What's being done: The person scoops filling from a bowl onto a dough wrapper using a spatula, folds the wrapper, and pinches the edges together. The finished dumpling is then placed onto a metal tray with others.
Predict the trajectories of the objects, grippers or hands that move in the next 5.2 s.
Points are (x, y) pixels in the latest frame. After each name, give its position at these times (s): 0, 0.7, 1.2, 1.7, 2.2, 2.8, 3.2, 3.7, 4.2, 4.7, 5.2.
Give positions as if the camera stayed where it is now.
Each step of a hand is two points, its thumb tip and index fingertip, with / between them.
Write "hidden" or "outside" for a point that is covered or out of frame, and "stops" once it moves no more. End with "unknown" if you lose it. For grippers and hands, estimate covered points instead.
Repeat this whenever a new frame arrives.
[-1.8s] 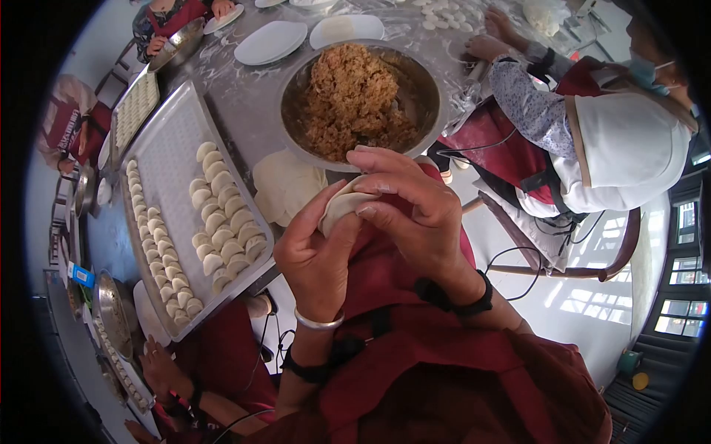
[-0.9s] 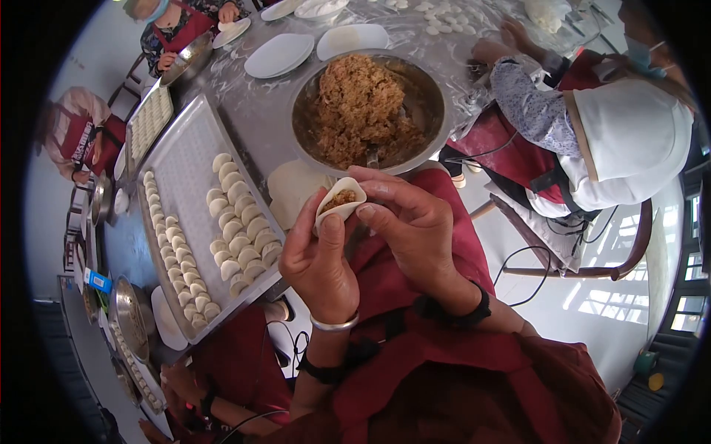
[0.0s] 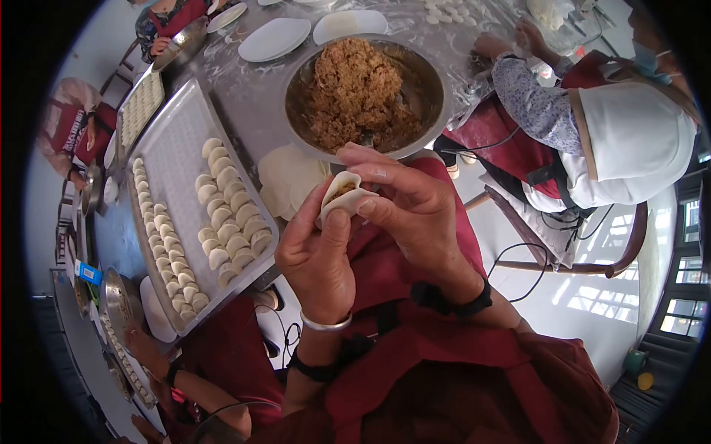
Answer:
crescent dough dumpling: (344, 196) (345, 208) (347, 214) (357, 221) (361, 225) (342, 216) (347, 228) (359, 239) (367, 260) (364, 261) (354, 241)
left hand: (334, 212)/(326, 177) (342, 218)/(333, 189) (349, 223)/(342, 195) (356, 227)/(350, 195) (358, 232)/(354, 192) (344, 222)/(341, 188) (355, 235)/(350, 194) (370, 246)/(366, 198) (372, 264)/(360, 213) (369, 264)/(354, 215) (362, 247)/(354, 208)
right hand: (361, 206)/(355, 174) (368, 212)/(362, 192) (362, 220)/(362, 203) (369, 227)/(369, 205) (370, 226)/(368, 209) (363, 214)/(360, 199) (366, 223)/(361, 212) (377, 237)/(374, 222) (380, 262)/(366, 236) (376, 261)/(372, 244) (364, 244)/(366, 232)

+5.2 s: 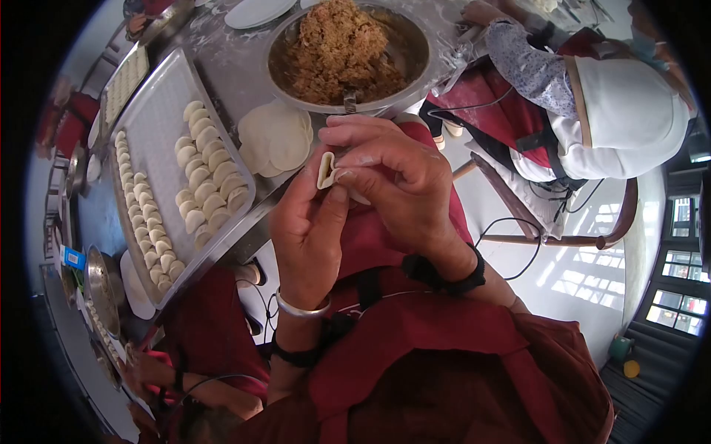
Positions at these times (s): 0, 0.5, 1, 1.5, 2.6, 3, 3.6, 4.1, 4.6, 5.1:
crescent dough dumpling: (331, 174) (335, 171) (357, 165) hidden (343, 160) (345, 145) (342, 152) (350, 172) (355, 185) (343, 161)
left hand: (339, 181)/(331, 142) (336, 168)/(340, 138) (362, 179)/(350, 135) (372, 176)/(347, 130) (322, 160)/(338, 124) (331, 158)/(336, 112) (293, 156)/(337, 121) (286, 159)/(354, 137) (291, 156)/(351, 136) (349, 177)/(341, 135)
right hand: (342, 177)/(344, 161) (340, 174)/(338, 151) (350, 188)/(336, 151) (351, 185)/(350, 170) (341, 178)/(332, 114) (355, 155)/(354, 112) (352, 158)/(347, 124) (354, 182)/(344, 160) (359, 178)/(351, 167) (350, 162)/(350, 147)

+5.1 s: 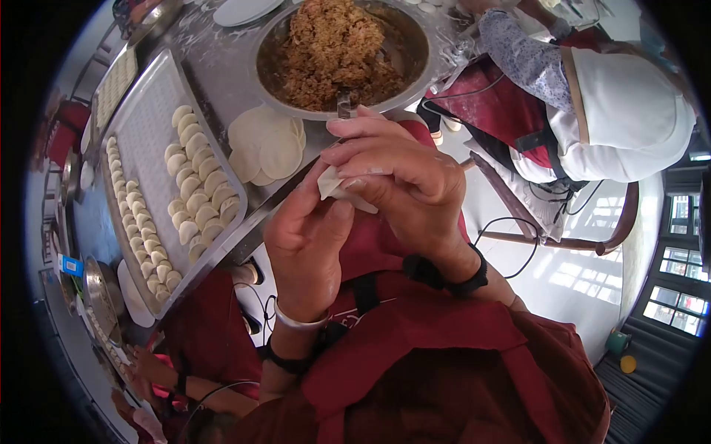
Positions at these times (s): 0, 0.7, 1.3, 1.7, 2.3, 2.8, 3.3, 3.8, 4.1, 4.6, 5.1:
crescent dough dumpling: (336, 185) (343, 194) (354, 213) (325, 197) (317, 183) (226, 218) (180, 260) (182, 260) (184, 260) (180, 265) (180, 265)
left hand: (343, 203)/(333, 153) (340, 204)/(344, 164) (353, 207)/(353, 172) (343, 207)/(332, 157) (275, 182)/(319, 150) (225, 221)/(228, 193) (177, 265)/(177, 250) (177, 266)/(178, 251) (176, 267)/(178, 251) (192, 242)/(185, 221) (276, 155)/(268, 128)
right hand: (343, 187)/(343, 172) (338, 192)/(339, 178) (338, 206)/(332, 188) (329, 211)/(320, 169) (315, 189)/(307, 145) (339, 187)/(330, 158) (378, 187)/(365, 175) (374, 185)/(361, 177) (376, 184)/(363, 177) (370, 188)/(362, 183) (386, 181)/(373, 182)

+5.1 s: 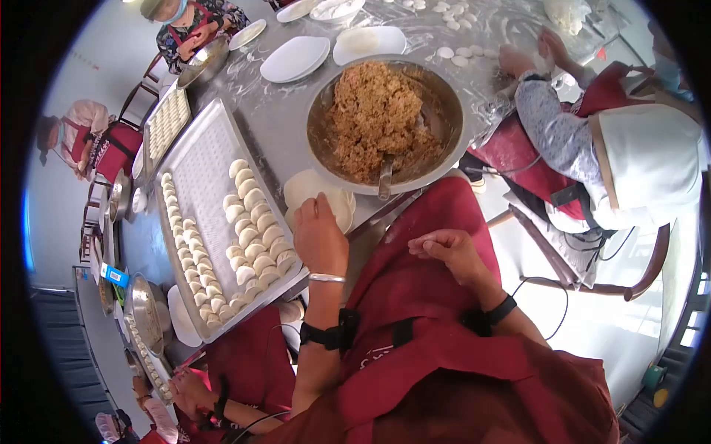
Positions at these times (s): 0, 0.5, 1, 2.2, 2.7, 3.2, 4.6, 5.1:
round dough wrapper: (337, 211) (337, 211) (334, 209) (373, 255) (373, 258) (364, 263) (332, 251) (315, 215)
flat metal spatula: (386, 178) (386, 178) (386, 178) (386, 178) (386, 178) (386, 178) (390, 159) (375, 136)
left hand: (328, 218)/(321, 195) (327, 209)/(321, 201) (327, 217)/(324, 215) (356, 246)/(377, 237) (368, 257)/(383, 252) (375, 261)/(377, 254) (331, 242)/(335, 232) (300, 207)/(313, 191)
right hand: (426, 244)/(415, 244) (429, 246)/(418, 244) (400, 249)/(392, 229) (377, 256)/(372, 245) (378, 256)/(376, 248) (413, 233)/(414, 217) (399, 155)/(396, 144) (378, 131)/(378, 125)

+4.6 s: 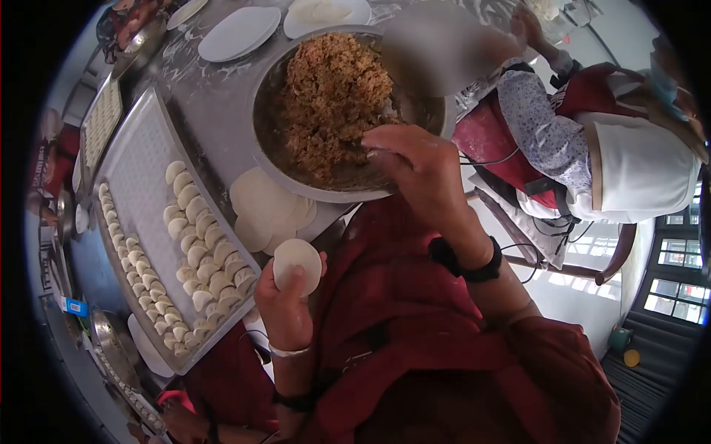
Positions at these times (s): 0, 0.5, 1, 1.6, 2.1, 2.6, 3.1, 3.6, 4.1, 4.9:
round dough wrapper: (297, 266) (273, 232) (285, 217) (283, 219) (283, 215) (281, 215) (281, 216) (282, 217) (285, 217) (286, 212)
flat metal spatula: (361, 157) (342, 128) (339, 137) (358, 140) (356, 135) (344, 132) (337, 131) (338, 141) (365, 148) (353, 154)
left hand: (298, 265)/(299, 248) (257, 236)/(268, 206) (269, 218)/(279, 191) (268, 218)/(279, 192) stops
right hand: (377, 157)/(374, 143) (350, 126)/(350, 118) (349, 124)/(351, 126) (373, 130)/(371, 127) (363, 118)/(362, 123) (359, 112)/(356, 116) (342, 125)/(341, 119) (336, 141)/(332, 132) (373, 134)/(371, 134) (386, 134)/(376, 135)

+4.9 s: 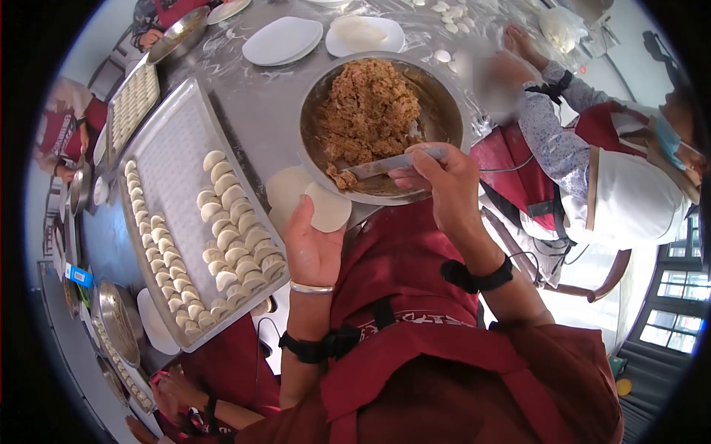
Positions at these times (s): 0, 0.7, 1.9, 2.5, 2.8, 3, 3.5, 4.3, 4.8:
round dough wrapper: (327, 206) (320, 203) (319, 205) (314, 233) (311, 252) (322, 264) (329, 268) (344, 283) (356, 277)
flat metal spatula: (387, 165) (365, 195) (359, 213) (361, 220) (365, 230) (370, 242) (399, 200) hidden hidden
left hand: (301, 198)/(313, 183) (289, 195)/(308, 179) (286, 198)/(303, 182) (271, 230)/(304, 205) (268, 250)/(298, 224) (279, 261)/(307, 235) (289, 268)/(321, 241) (362, 301)/(341, 251) (357, 296)/(339, 246)
right hand: (418, 152)/(409, 151) (394, 205)/(385, 193) (381, 234)/(376, 221) (401, 199)/(386, 195) (409, 206)/(395, 202) (411, 221)/(397, 218) (407, 195)/(404, 185) (361, 284)/(362, 276) (378, 270)/(384, 239)

